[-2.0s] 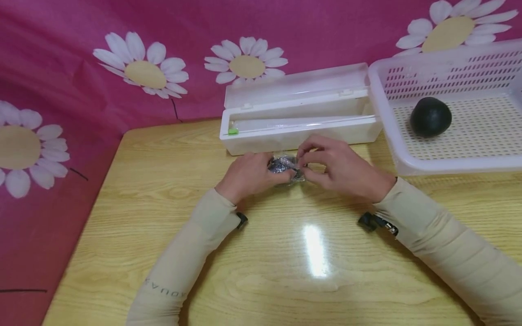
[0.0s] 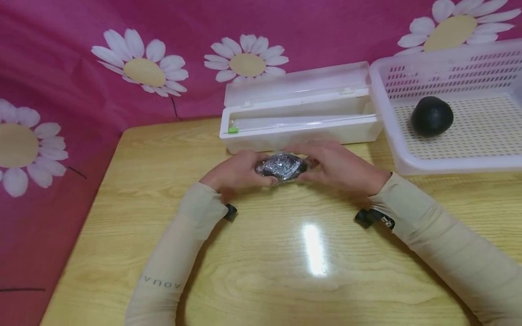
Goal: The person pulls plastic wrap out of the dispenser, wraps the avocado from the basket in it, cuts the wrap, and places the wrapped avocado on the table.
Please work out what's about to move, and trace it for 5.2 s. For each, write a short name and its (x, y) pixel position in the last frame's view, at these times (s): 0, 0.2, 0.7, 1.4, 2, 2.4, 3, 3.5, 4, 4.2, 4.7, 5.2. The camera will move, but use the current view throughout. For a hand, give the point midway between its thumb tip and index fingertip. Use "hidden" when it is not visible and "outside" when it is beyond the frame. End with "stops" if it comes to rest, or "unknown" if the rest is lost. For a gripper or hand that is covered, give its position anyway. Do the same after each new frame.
dark avocado wrapped in plastic film: (282, 167) (283, 167) (286, 169) (284, 170) (283, 176) (286, 172) (289, 168) (286, 167) (286, 165) (286, 165) (270, 169) (247, 171)
left hand: (280, 173) (280, 168) (278, 167) (277, 171) (274, 170) (284, 166) (287, 170) (285, 170) (285, 167) (283, 166) (269, 168) (246, 171)
right hand: (293, 165) (294, 167) (293, 168) (287, 170) (285, 174) (287, 169) (292, 161) (295, 166) (298, 162) (296, 163) (283, 167) (259, 169)

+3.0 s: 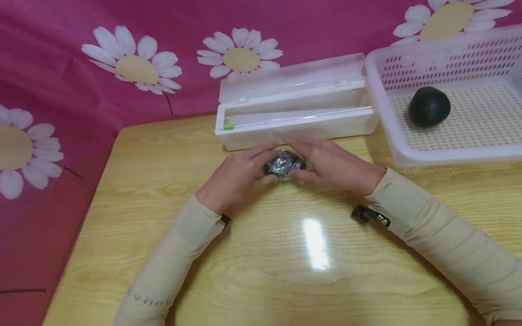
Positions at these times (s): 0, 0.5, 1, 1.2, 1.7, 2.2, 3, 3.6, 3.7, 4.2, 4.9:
dark avocado wrapped in plastic film: (285, 164) (282, 163) (282, 161) (281, 161) (264, 165) (240, 169) (204, 168) (195, 164) (191, 163) (179, 160) (171, 158)
left hand: (283, 165) (281, 166) (281, 163) (280, 162) (265, 164) (242, 167) (208, 168) (197, 163) (195, 163) (183, 159) (186, 157)
right hand: (288, 157) (291, 162) (294, 157) (293, 159) (280, 162) (256, 165) (224, 167) (214, 163) (212, 162) (200, 155) (212, 152)

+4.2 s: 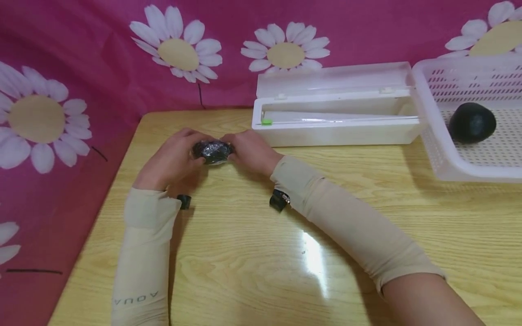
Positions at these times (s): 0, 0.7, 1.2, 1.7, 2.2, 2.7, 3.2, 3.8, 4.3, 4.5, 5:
dark avocado wrapped in plastic film: (213, 152) (208, 148) (207, 144) (211, 141) (214, 142) (210, 140) stops
clear plastic wrap sheet: (338, 118) (338, 118) (338, 118) (338, 118) (338, 118) (338, 118) (338, 118) (330, 120) (327, 120) stops
left hand: (215, 152) (219, 150) (216, 145) (218, 141) (230, 139) (261, 129) (297, 119) (315, 116) (308, 119) stops
right hand: (231, 148) (250, 147) (270, 148) (302, 141) (332, 133) (345, 121) (343, 114) (341, 116) (342, 118) (344, 120) (339, 124)

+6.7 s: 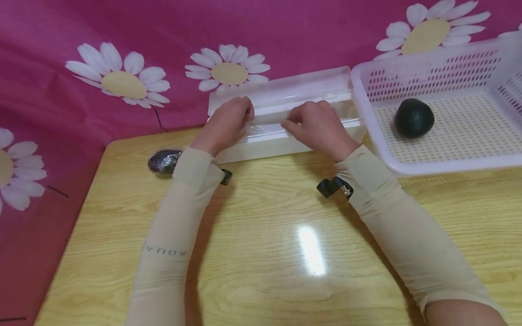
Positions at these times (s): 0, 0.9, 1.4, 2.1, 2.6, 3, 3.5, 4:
clear plastic wrap sheet: (266, 129) (260, 126) (258, 126) (261, 119) (253, 106) (258, 111) (264, 103) (267, 104)
left hand: (255, 119) (253, 133) (252, 126) (250, 109) (239, 89) (237, 95) (241, 96) (243, 89)
right hand: (284, 127) (275, 127) (275, 129) (290, 126) (277, 99) (289, 110) (309, 103) (312, 101)

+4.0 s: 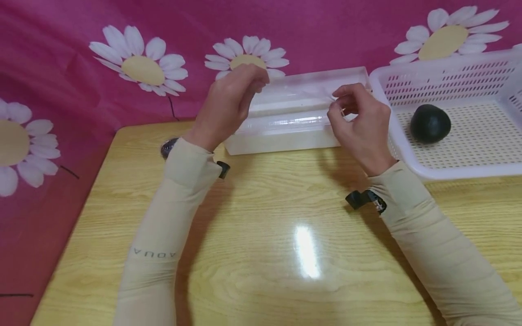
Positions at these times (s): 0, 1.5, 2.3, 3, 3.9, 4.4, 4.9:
clear plastic wrap sheet: (298, 102) (289, 114) (301, 115) (302, 111) stops
left hand: (268, 87) (241, 115) (241, 120) (241, 122) (238, 117) (237, 110) (237, 110)
right hand: (336, 102) (343, 107) (366, 105) (378, 93) (365, 101) (371, 101) (366, 116)

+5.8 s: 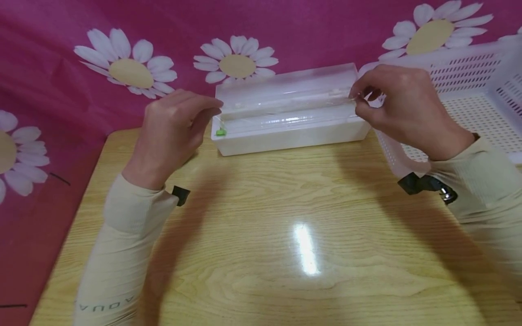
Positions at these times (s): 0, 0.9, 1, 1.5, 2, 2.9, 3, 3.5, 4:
clear plastic wrap sheet: (289, 110) (295, 106) (296, 106) (300, 104) (297, 97) (296, 90) (297, 90) (297, 89) (315, 98)
left hand: (223, 110) (224, 110) (224, 110) (225, 110) (221, 102) (211, 92) (210, 91) (214, 90) (246, 125)
right hand: (354, 104) (375, 89) (378, 91) (385, 88) (386, 70) (385, 49) (385, 48) (392, 40) (401, 45)

